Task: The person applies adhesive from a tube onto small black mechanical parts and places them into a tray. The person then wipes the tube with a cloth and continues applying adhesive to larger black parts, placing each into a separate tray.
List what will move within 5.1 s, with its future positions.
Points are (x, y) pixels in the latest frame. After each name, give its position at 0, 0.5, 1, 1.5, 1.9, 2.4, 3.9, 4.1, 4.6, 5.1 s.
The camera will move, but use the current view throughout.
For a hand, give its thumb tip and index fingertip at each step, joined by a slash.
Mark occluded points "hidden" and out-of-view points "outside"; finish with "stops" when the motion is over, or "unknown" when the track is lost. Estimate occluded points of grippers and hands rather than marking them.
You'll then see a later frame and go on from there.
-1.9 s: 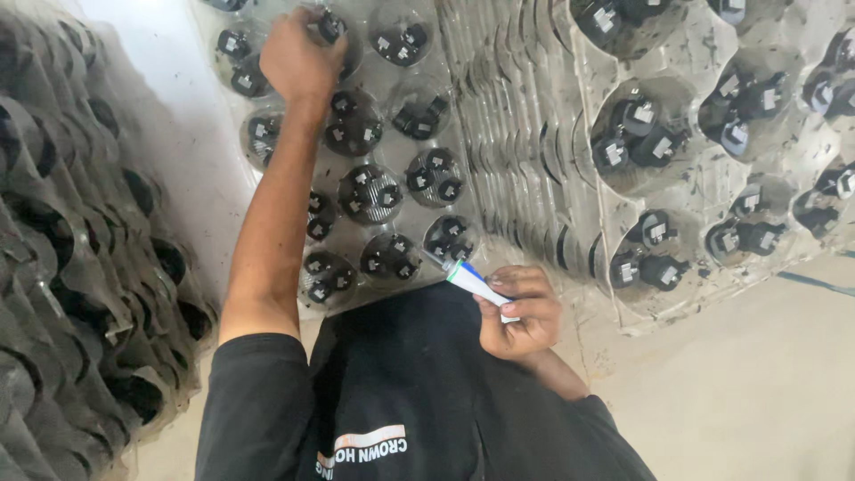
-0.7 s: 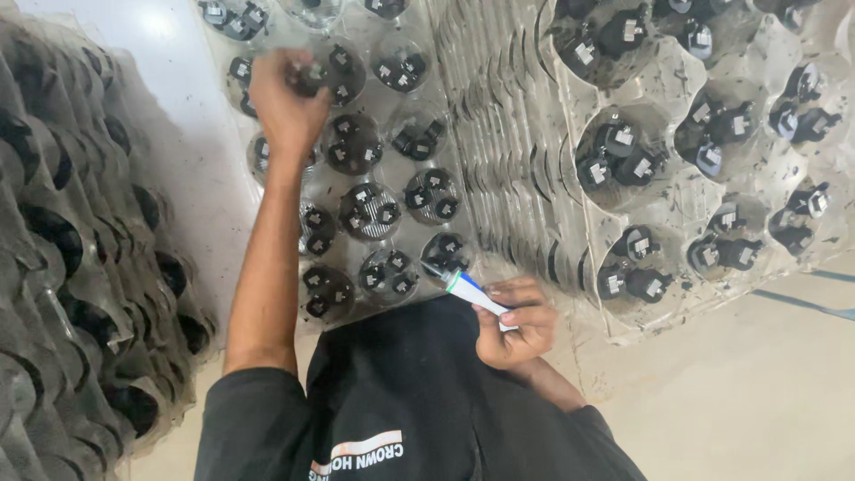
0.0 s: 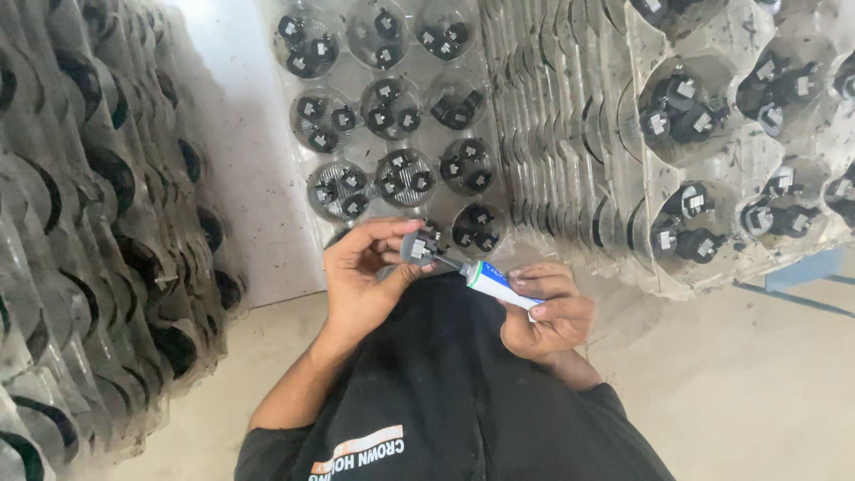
white and blue adhesive tube: (497, 285) (507, 302) (509, 302) (506, 295) (509, 293) (507, 294) (500, 281) (499, 279) (523, 270) (527, 293)
small black labelled part: (419, 249) (431, 266) (430, 265) (436, 259) (449, 267) (441, 262) (340, 46) (343, 44) (354, 32) (354, 32)
small black labelled part: (385, 55) (385, 55) (385, 55) (385, 55) (385, 55) (385, 55) hidden (362, 58) (380, 189) (454, 266)
left hand: (422, 259)/(414, 226) (436, 278)/(432, 238) (438, 279)/(433, 236) (446, 279)/(441, 233) (448, 287)/(455, 248) (433, 281)/(450, 249) (380, 64)/(343, 68) (379, 62)/(350, 58) (396, 201)/(372, 157) (452, 274)/(441, 238)
right hand: (500, 286)/(541, 304) (515, 307)/(551, 324) (519, 314)/(553, 327) (516, 297)/(554, 319) (525, 293)/(558, 318) (514, 294)/(554, 316) (504, 287)/(533, 300) (506, 286)/(537, 297) (525, 279)/(561, 286) (528, 296)/(573, 309)

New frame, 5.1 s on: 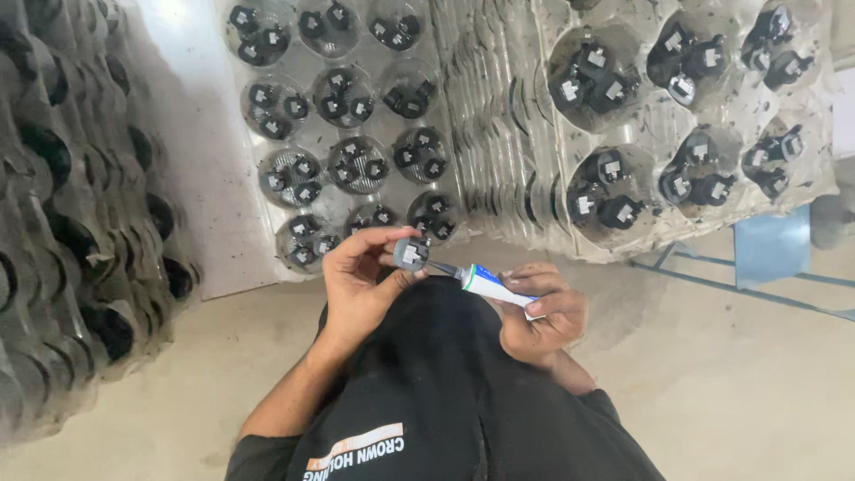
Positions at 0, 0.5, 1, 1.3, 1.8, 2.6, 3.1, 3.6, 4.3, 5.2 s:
white and blue adhesive tube: (493, 287) (510, 305) (517, 307) (519, 308) (524, 304) (514, 302) (488, 305) (469, 314) (451, 291) (485, 274)
small black labelled part: (410, 254) (456, 283) (477, 286) (479, 284) (487, 285) (479, 276) (331, 86) (325, 44) (335, 45) (335, 45)
small black labelled part: (397, 98) (397, 98) (397, 98) (397, 98) (397, 98) (397, 98) (397, 98) (397, 98) hidden (388, 237)
left hand: (418, 269)/(407, 232) (444, 286)/(434, 248) (452, 291)/(441, 250) (452, 291)/(440, 249) (457, 301)/(454, 260) (441, 296)/(453, 260) (336, 91)/(314, 70) (352, 56)/(319, 53) (403, 120)/(411, 103) (407, 253)/(395, 219)
right hand: (495, 290)/(538, 302) (520, 311)/(554, 321) (523, 317)/(557, 324) (524, 332)/(559, 327) (528, 308)/(572, 319) (521, 304)/(557, 319) (491, 315)/(516, 331) (470, 324)/(493, 342) (455, 303)/(480, 319) (486, 274)/(528, 288)

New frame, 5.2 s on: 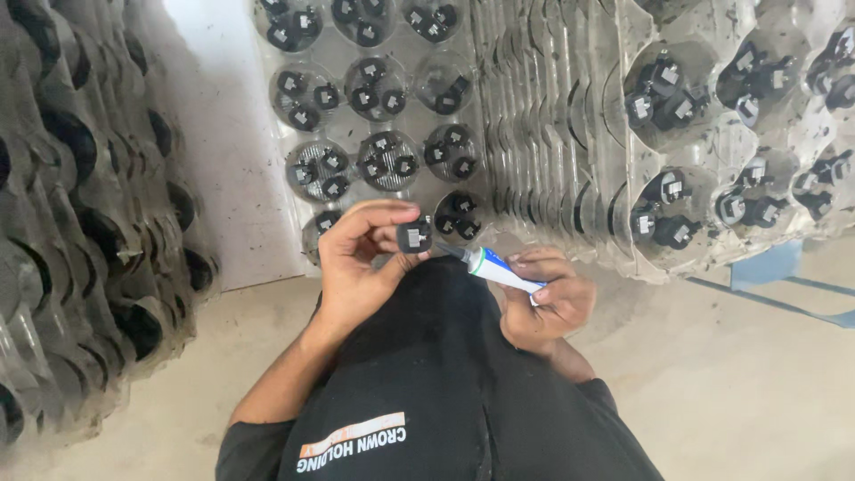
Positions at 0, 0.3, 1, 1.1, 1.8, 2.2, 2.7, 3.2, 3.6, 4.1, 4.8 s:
white and blue adhesive tube: (500, 271) (494, 285) (489, 294) (490, 294) (484, 287) (471, 297) (477, 292) (477, 285) (473, 282) (485, 280) (479, 297)
small black labelled part: (414, 235) (416, 248) (418, 253) (418, 253) (421, 249) (411, 261) (423, 270) (423, 264) (418, 256) (397, 80) (395, 57)
left hand: (423, 248)/(413, 214) (421, 258)/(415, 219) (422, 267)/(417, 222) (424, 267)/(418, 220) (423, 267)/(420, 222) (402, 275)/(407, 238) (411, 283)/(423, 244) (409, 275)/(424, 239) (398, 267)/(416, 234) (391, 88)/(392, 65) (386, 80)/(380, 43)
right hand: (500, 272)/(543, 287) (504, 282)/(542, 302) (493, 299)/(528, 319) (494, 297)/(528, 319) (492, 290)/(525, 315) (475, 301)/(515, 324) (485, 293)/(519, 319) (485, 281)/(513, 312) (479, 282)/(509, 312) (490, 287)/(515, 309) (480, 304)/(499, 329)

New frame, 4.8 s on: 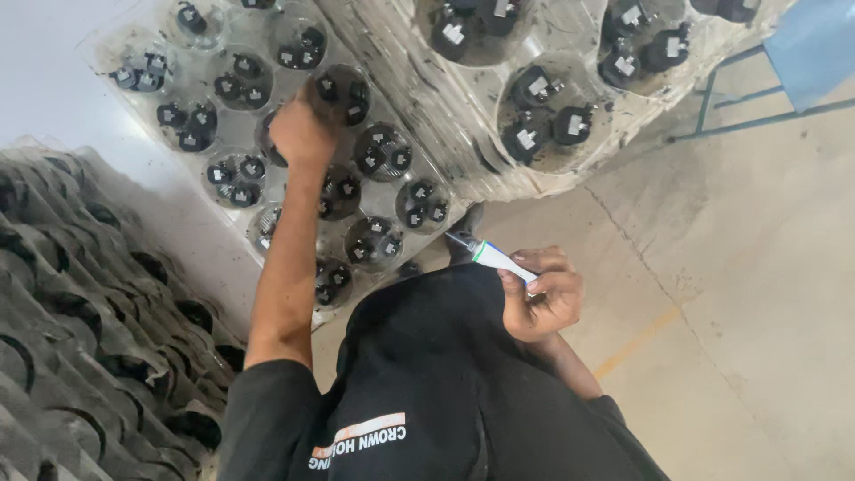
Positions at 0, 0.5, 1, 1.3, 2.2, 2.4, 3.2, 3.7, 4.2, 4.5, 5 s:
white and blue adhesive tube: (501, 262) (548, 264) (669, 290) (680, 296) (688, 126) (668, 107) (630, 57) (581, 69) (579, 87) (589, 75) (602, 80)
small black labelled part: (326, 88) (296, 87) hidden hidden hidden hidden hidden hidden hidden hidden hidden
stained orange cloth: hidden hidden (628, 15) (628, 15) (571, 65) (565, 69) (543, 73) (608, 39) (610, 24) outside outside
left hand: (337, 109)/(314, 81) (452, 260)/(456, 246) (554, 168)/(562, 155) (539, 108)/(545, 84) (512, 104)/(514, 94) (506, 125)/(503, 97) (487, 135)/(468, 112) (522, 125)/(508, 100) (517, 125)/(515, 108) (564, 98)/(567, 78) (617, 67)/(625, 37)
right hand: (506, 268)/(535, 282) (555, 274)/(580, 292) (668, 296)/(696, 320) (679, 304)/(706, 326) (689, 136)/(725, 141) (670, 115)/(706, 116) (634, 62)/(659, 51) (582, 72)/(588, 57) (581, 87)/(569, 79) (603, 73)/(600, 50) (621, 77)/(614, 74)

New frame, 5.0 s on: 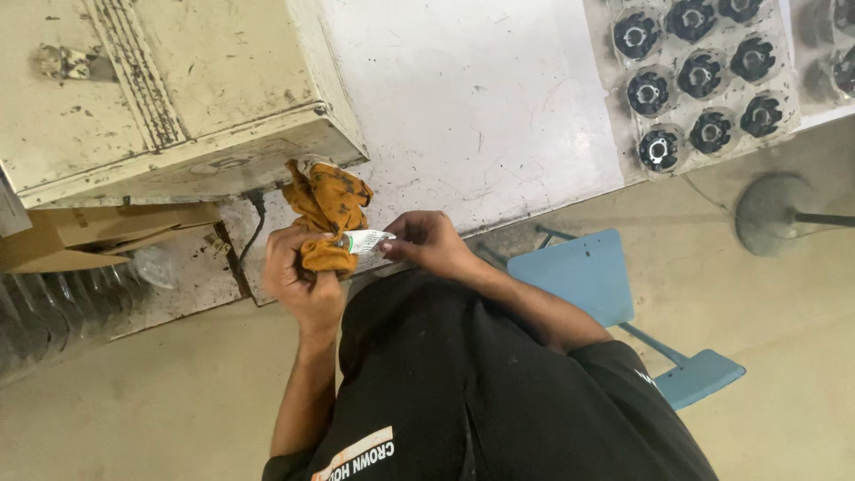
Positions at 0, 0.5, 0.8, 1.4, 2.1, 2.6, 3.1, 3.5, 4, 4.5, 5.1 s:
white and blue adhesive tube: (367, 242) (379, 253) (384, 254) (385, 258) (381, 259) (411, 242) (457, 220) (467, 224) (490, 231) (515, 213) (549, 216)
stained orange cloth: (326, 214) (345, 221) (359, 222) (362, 224) (363, 215) (391, 186) (469, 126) (481, 125) (491, 131) (553, 93) (583, 111)
left hand: (319, 258)/(321, 236) (326, 256)/(331, 237) (333, 249)/(338, 237) (335, 245)/(339, 235) (344, 233)/(348, 220) (372, 220)/(378, 209) (404, 201)/(415, 185) (413, 205)/(423, 186) (426, 196)/(430, 182) (470, 214)/(481, 193) (479, 193)/(476, 185)
right hand: (386, 246)/(386, 239) (391, 268)/(391, 257) (398, 266)/(401, 261) (391, 276)/(391, 275) (394, 263)/(387, 275) (413, 256)/(408, 261) (485, 237)/(471, 235) (498, 235)/(477, 235) (516, 266)/(515, 253) (539, 219)/(549, 223) (565, 250)/(572, 231)

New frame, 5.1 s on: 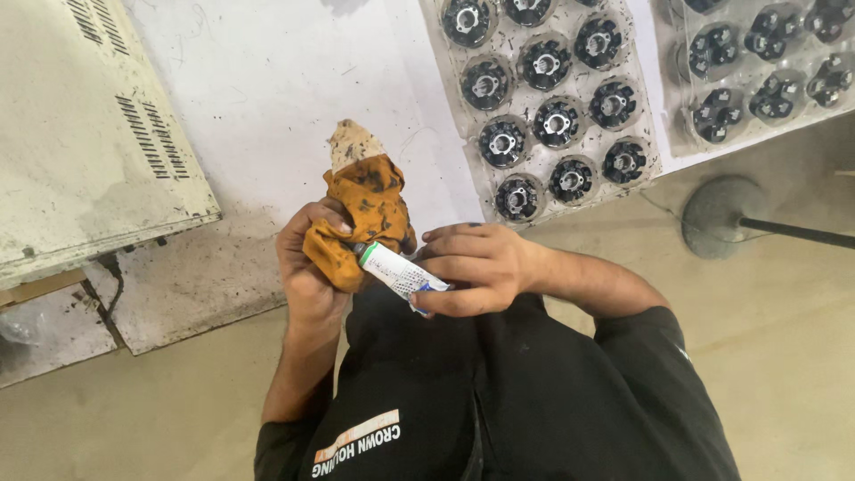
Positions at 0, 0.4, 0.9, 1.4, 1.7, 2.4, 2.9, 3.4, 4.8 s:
white and blue adhesive tube: (398, 273) (397, 246) (388, 239) (356, 259) (344, 259) (358, 240) (426, 212) (503, 200) (513, 207)
stained orange cloth: (358, 207) (315, 192) (305, 220) (284, 243) (237, 270) (254, 277) (171, 275) stops
large black notched ring part: hidden hidden hidden hidden hidden hidden hidden outside (408, 183)
large black notched ring part: hidden hidden hidden hidden hidden hidden hidden (358, 1) (393, 17)
left hand: (344, 242)/(340, 235) (336, 266)/(332, 249) (347, 275)/(343, 258) (313, 272)/(308, 260) (301, 290)/(292, 275) (271, 296)/(249, 282) (334, 194)/(325, 174) (336, 12)/outside (366, 205)/(384, 135)
right hand: (418, 304)/(414, 291) (429, 258)/(408, 217) (403, 235)/(392, 219) (389, 255)/(365, 252) (361, 261)/(347, 247) (369, 245)/(357, 229) (438, 218)/(426, 200) (512, 208)/(505, 189) (521, 221)/(536, 191)

